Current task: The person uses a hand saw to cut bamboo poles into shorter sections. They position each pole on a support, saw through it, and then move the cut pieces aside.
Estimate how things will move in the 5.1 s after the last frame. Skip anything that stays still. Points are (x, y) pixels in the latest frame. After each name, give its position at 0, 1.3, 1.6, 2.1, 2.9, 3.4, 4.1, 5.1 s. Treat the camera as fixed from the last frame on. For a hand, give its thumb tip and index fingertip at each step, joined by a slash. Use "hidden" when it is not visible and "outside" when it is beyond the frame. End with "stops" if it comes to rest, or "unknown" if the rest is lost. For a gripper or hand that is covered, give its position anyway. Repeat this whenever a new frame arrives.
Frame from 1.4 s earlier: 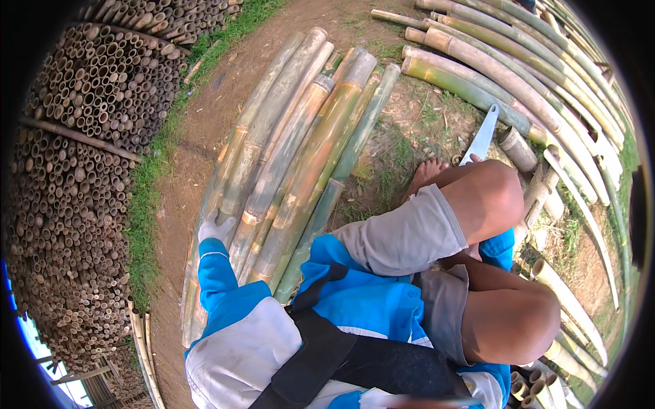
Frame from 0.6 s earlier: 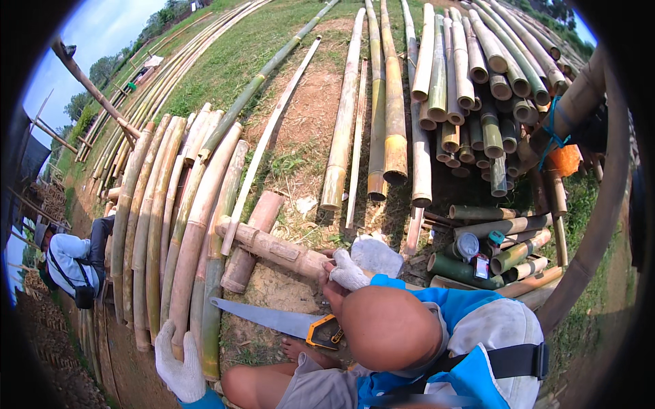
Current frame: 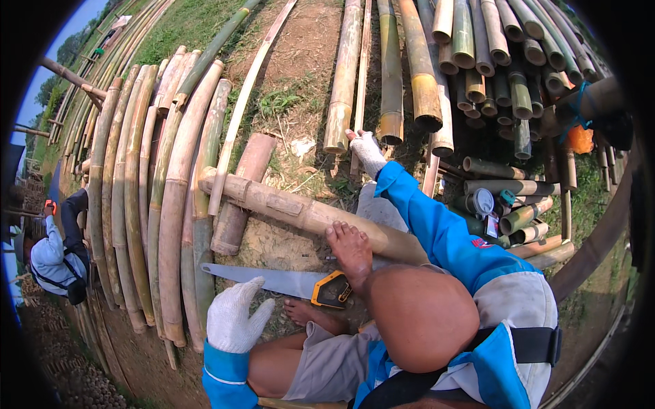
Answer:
long pale bamboo pole: (345, 66) (326, 75) (306, 66) (279, 122) (289, 107) (263, 193) (229, 287) (229, 287)
thin split bamboo measuring strip: (244, 97) (244, 97) (244, 97) (244, 97) (244, 97) (244, 97) (246, 88) (294, 67)
left hand: (269, 303)/(259, 281) (305, 164)/(296, 161) (257, 262)/(224, 232) (223, 353)/(199, 331) (257, 239)/(232, 217) (218, 381)/(198, 367) (229, 184)/(209, 181) (291, 275)/(271, 262)
right hand: (345, 131)/(357, 133) (282, 238)/(268, 234) (301, 282)/(287, 267) (346, 226)/(342, 207) (343, 232)/(340, 208) (365, 269)/(344, 236) (389, 269)/(373, 229) (260, 160)/(263, 129)

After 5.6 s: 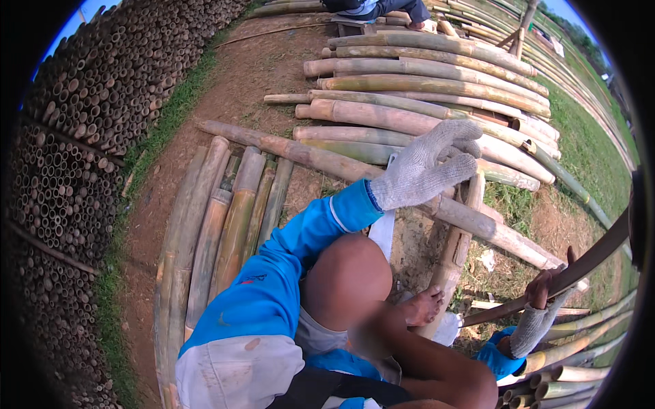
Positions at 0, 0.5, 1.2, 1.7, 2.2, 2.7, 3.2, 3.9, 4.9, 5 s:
thin split bamboo measuring strip: (588, 263) (377, 164) (380, 177) (428, 198) (419, 195) (413, 189) (386, 180) (330, 158) (324, 163) (323, 162)
left hand: (465, 169)/(472, 132) (353, 143)/(359, 138) (333, 162)/(334, 168) (390, 206)/(408, 175) (391, 203)/(405, 179) (326, 178)/(339, 155) (319, 178)/(331, 153) (398, 208)/(416, 179) (407, 208)/(416, 186) (407, 208)/(416, 186)
right hand: (542, 271)/(567, 248) (475, 248)/(467, 217) (431, 213)/(432, 200) (438, 218)/(441, 202) (475, 235)/(493, 218) (424, 207)/(429, 196) (447, 280)/(454, 255) (399, 360)/(401, 338) (355, 312)/(366, 298) (356, 312)/(366, 298)

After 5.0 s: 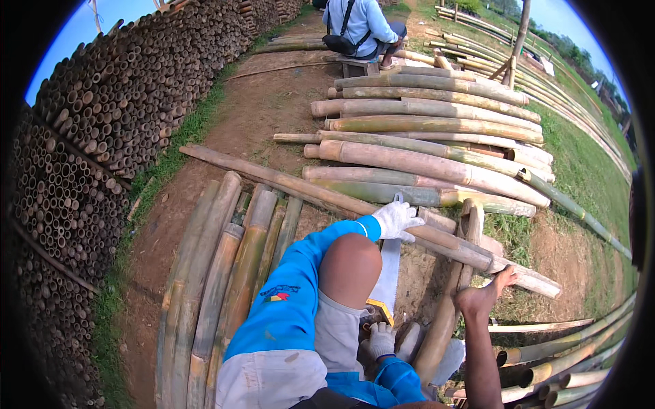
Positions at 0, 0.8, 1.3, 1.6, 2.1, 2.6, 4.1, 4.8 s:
hand saw with yellow and black handle: (387, 274) (387, 274) (387, 282) (402, 296) (490, 351) (454, 274) (451, 290) (454, 290)
thin split bamboo measuring strip: (333, 197) (324, 185) (339, 194) (344, 196) (366, 206) (363, 204) (369, 207) (368, 207)
left hand: (411, 240)/(420, 219) (407, 228)/(424, 215) (416, 237)/(424, 218) (420, 238)/(429, 218) (425, 236)/(430, 217) (423, 247)/(429, 218) (433, 241)/(437, 224) (433, 243)/(440, 227)
right hand: (362, 341)/(372, 328) (367, 337)/(377, 324) (368, 342)/(374, 328) (388, 368)/(396, 352) (455, 408)/(469, 399) (429, 298)/(443, 291) (412, 345)/(431, 331) (410, 356)/(431, 343)

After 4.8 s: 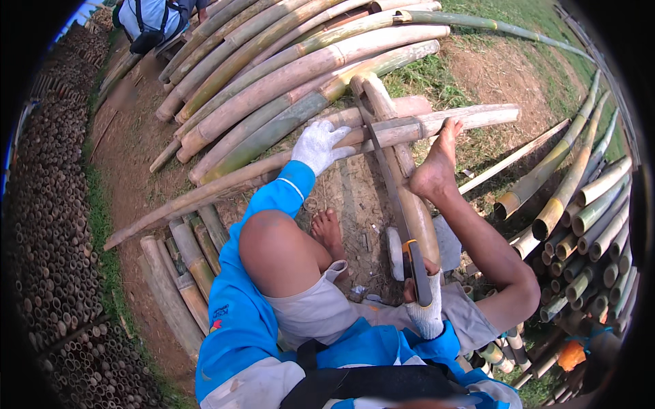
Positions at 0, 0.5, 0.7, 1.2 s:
hand saw with yellow and black handle: (396, 204) (390, 203) (386, 146) (394, 142)
thin split bamboo measuring strip: (261, 169) (247, 173) (221, 182) (217, 185)
right hand: (405, 279)/(416, 255) (411, 273)/(419, 251) (423, 168)/(440, 148) (437, 122)/(459, 117)

